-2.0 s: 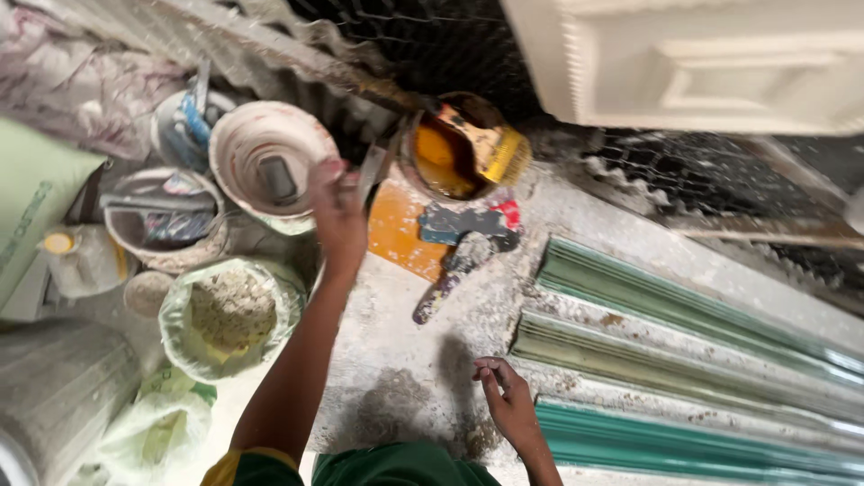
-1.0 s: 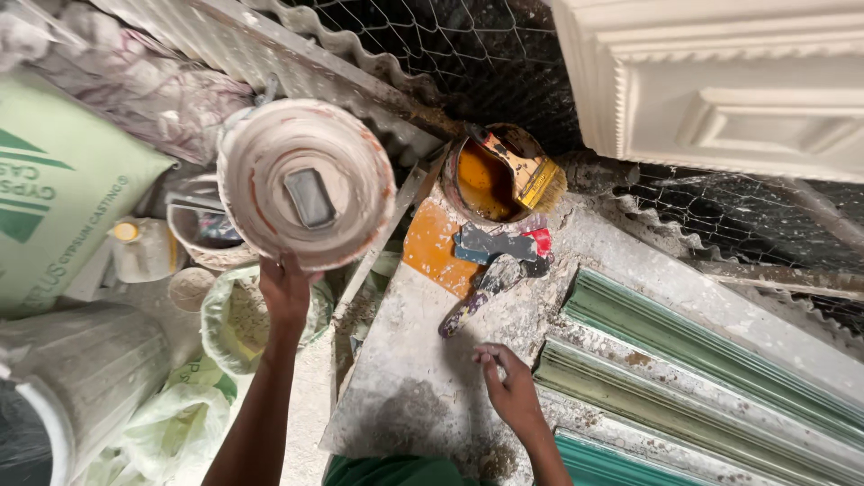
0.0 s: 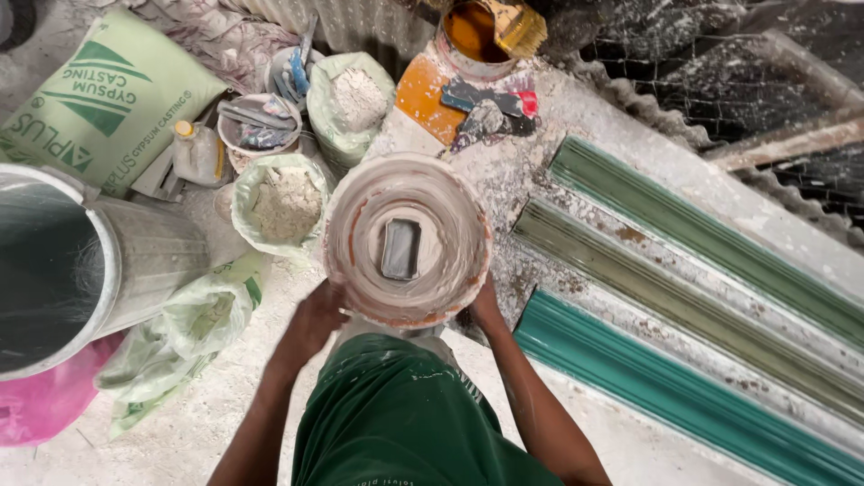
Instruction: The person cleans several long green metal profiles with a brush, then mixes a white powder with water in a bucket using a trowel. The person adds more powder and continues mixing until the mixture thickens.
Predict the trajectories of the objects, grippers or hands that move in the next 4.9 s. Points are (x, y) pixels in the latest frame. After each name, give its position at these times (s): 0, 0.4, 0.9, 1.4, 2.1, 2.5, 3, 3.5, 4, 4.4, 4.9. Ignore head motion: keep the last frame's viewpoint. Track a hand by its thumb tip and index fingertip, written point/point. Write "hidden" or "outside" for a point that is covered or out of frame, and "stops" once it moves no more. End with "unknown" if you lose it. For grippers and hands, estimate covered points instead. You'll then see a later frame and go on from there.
plaster-coated orange bucket: (408, 242) (413, 240) (406, 248) (396, 233) (406, 235) (406, 234) (407, 236) (401, 236) (394, 239) (383, 224) (393, 231)
grey rectangular scoop: (401, 250) (405, 250) (400, 251) (394, 242) (403, 231) (507, 189) (477, 204) stops
left hand: (335, 289)/(344, 280) (330, 172)/(346, 169) (391, 236)/(372, 196) (321, 181)/(347, 187) (357, 156)/(365, 148) (353, 158)/(367, 156) (358, 161)/(368, 156) (384, 170)/(392, 164) (383, 260)/(378, 200) (374, 212)/(367, 160) (367, 131)/(373, 130)
right hand: (458, 267)/(463, 248) (508, 256)/(499, 233) (480, 246)/(486, 229) (495, 220)/(510, 207) (368, 259)/(432, 213) (484, 220)/(572, 183) (485, 208)/(523, 191) (473, 260)/(477, 241) (481, 234)/(486, 219) (464, 215)/(474, 201) (454, 267)/(471, 258)

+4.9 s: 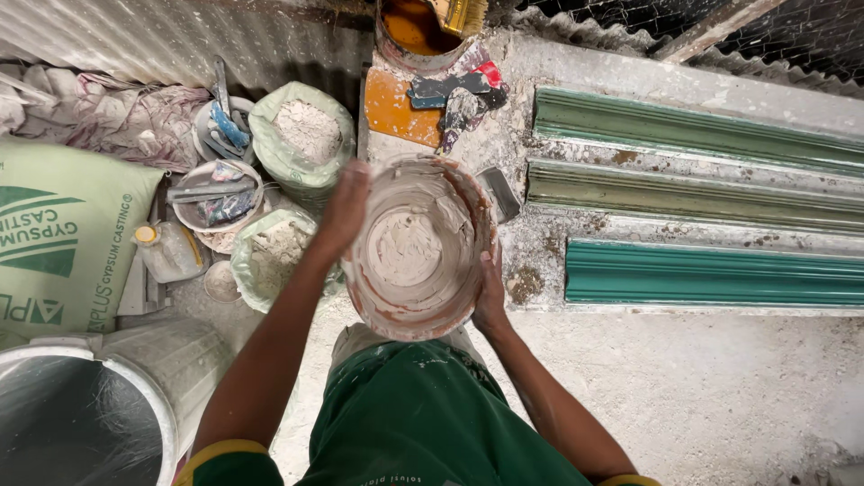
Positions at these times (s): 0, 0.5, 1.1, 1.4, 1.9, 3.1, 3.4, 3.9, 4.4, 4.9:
plaster-coated orange bucket: (420, 248) (433, 262) (435, 267) (428, 265) (395, 230) (388, 249) (392, 239) (387, 243) (388, 244) (387, 251)
purple-handled scraper trowel: (455, 119) (455, 119) (455, 119) (414, 130) (241, 327) (373, 270) (375, 258) hidden hidden hidden
left hand: (359, 168)/(356, 162) (412, 260)/(400, 218) (449, 183)/(438, 170) (411, 166)/(402, 139) (298, 313)/(270, 297) (404, 237)/(385, 225) (403, 241)/(390, 237) (396, 229)/(393, 231) (384, 234)/(383, 231) (381, 239)/(378, 236)
right hand: (488, 255)/(493, 239) (505, 240)/(507, 220) (507, 254)/(507, 240) (509, 248)/(502, 232) (420, 157)/(407, 146) (352, 213)/(330, 200) (371, 186)/(351, 171) (348, 218)/(320, 199) (350, 201)/(333, 187) (342, 214)/(325, 195)

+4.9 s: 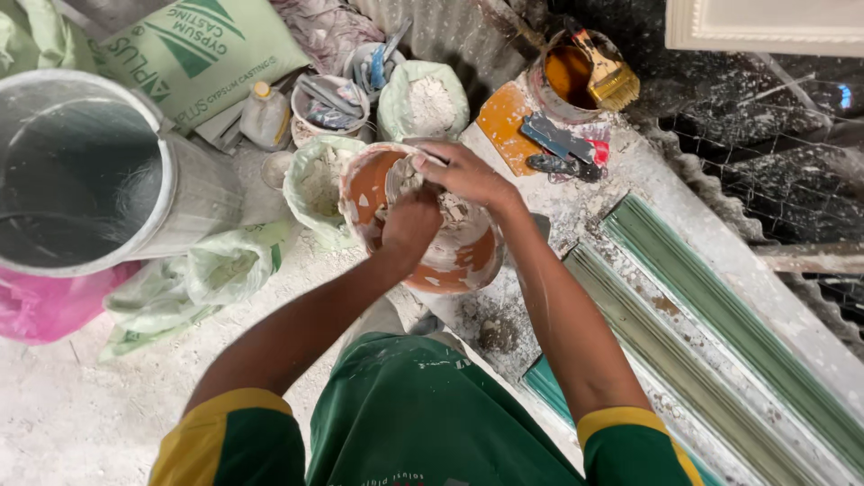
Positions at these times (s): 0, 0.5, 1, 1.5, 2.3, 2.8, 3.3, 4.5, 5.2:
plaster-coated orange bucket: (423, 217) (409, 208) (403, 205) (399, 208) (406, 202) (404, 204) (415, 195) (418, 205) (455, 229)
purple-handled scraper trowel: hidden hidden hidden hidden hidden (400, 148) (367, 151) (341, 157) (388, 229)
left hand: (425, 215)/(425, 211) (407, 198)/(406, 198) (402, 200)/(403, 200) (400, 186)/(401, 187) (381, 179)/(380, 177) (370, 166)/(375, 158) (349, 145)/(353, 140) (332, 153)/(329, 142) (370, 242)/(378, 230)
right hand: (414, 158)/(413, 141) (418, 143)/(423, 136) (416, 141)/(425, 135) (406, 139)/(414, 132) (421, 130)/(427, 127) (417, 135)/(427, 134) (448, 135)/(448, 134) (457, 146)/(455, 145) (516, 239)/(537, 222)

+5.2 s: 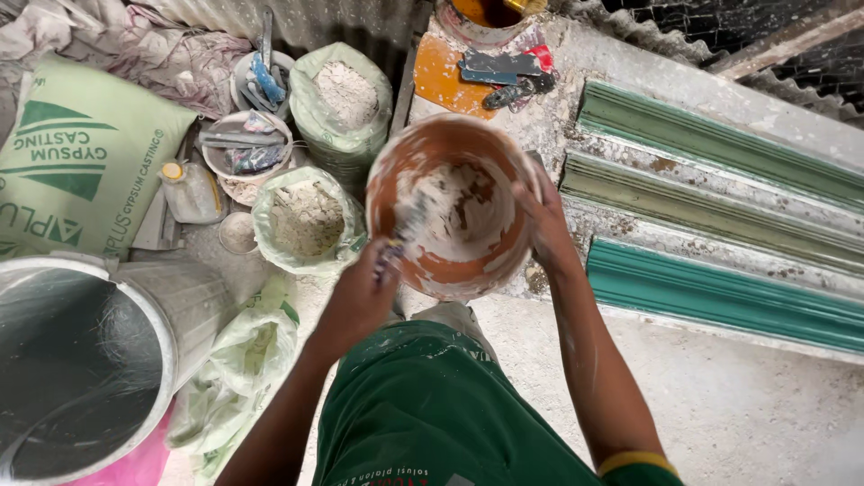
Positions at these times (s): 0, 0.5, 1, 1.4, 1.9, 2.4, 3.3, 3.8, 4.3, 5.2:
plaster-coated orange bucket: (454, 207) (526, 263) (536, 256) (535, 257) (529, 258) (490, 249) (450, 208) (442, 205) (431, 199) (441, 199)
purple-handled scraper trowel: (397, 244) (392, 213) (407, 213) (444, 238) (364, 257) (355, 189) (479, 252) (471, 239) (484, 204) (467, 231)
left hand: (392, 267)/(388, 250) (413, 239)/(388, 209) (425, 233)/(410, 200) (444, 252)/(446, 246) (370, 273)/(358, 260) (360, 204)/(355, 185) (474, 267)/(476, 249) (458, 238)/(464, 226) (460, 215)/(492, 197) (456, 233)/(464, 230)
right hand: (517, 186)/(522, 158) (571, 304)/(595, 261) (583, 291)/(600, 250) (583, 285)/(598, 243) (581, 283)/(593, 241) (554, 269)/(566, 225) (544, 195)/(520, 182) (530, 170)/(510, 154) (518, 150)/(510, 142) (521, 143)/(495, 140)

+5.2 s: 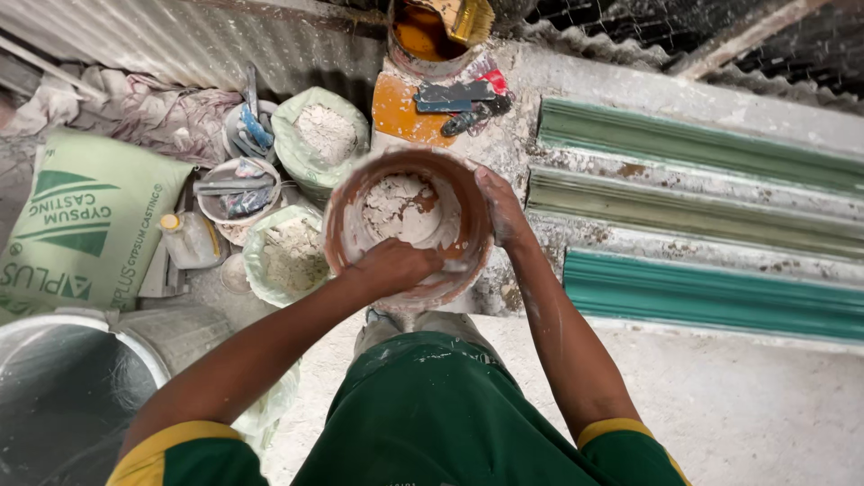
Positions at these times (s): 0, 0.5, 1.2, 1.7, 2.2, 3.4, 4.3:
plaster-coated orange bucket: (409, 227) (416, 221) (400, 223) (400, 229) (386, 224) (379, 228) (374, 221)
purple-handled scraper trowel: (437, 255) (448, 199) (442, 218) (430, 308) (438, 293) (461, 297) (411, 275)
left hand: (426, 259)/(434, 255) (430, 233)/(442, 217) (425, 248)/(434, 231) (444, 275)/(435, 282) (443, 271)/(434, 252) (448, 288)/(448, 284) (404, 285)/(407, 271)
right hand: (478, 167)/(456, 166) (474, 150)/(450, 148) (436, 155)/(414, 151) (428, 167)/(407, 159) (424, 164)/(406, 156) (415, 170)/(400, 162) (386, 170)/(374, 146)

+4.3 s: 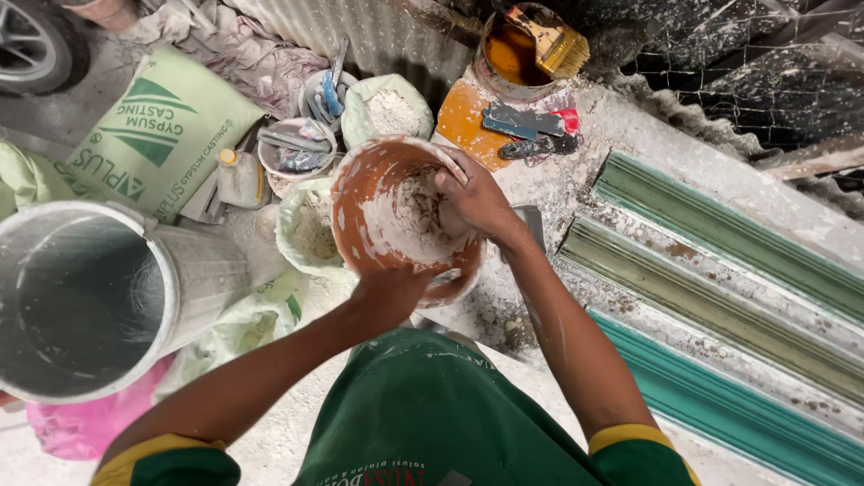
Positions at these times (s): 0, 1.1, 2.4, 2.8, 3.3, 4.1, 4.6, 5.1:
plaster-coated orange bucket: (408, 220) (417, 221) (419, 214) (427, 216) (423, 220) (440, 223) stops
purple-handled scraper trowel: (427, 282) hidden (391, 232) (406, 249) (421, 268) (419, 235) (429, 255) (440, 274)
left hand: (416, 290)/(424, 277) (392, 252)/(395, 248) (390, 232)/(386, 229) (437, 268)/(431, 268) (452, 272)/(446, 274) (454, 274)/(449, 268) (464, 268)/(460, 267) (454, 266)/(462, 255)
right hand: (435, 175)/(431, 149) (411, 213)/(395, 175) (444, 176)/(441, 149) (457, 191)/(455, 162) (450, 190)/(448, 158) (475, 202)/(474, 166) (475, 211)/(482, 169) (472, 211)/(472, 173)

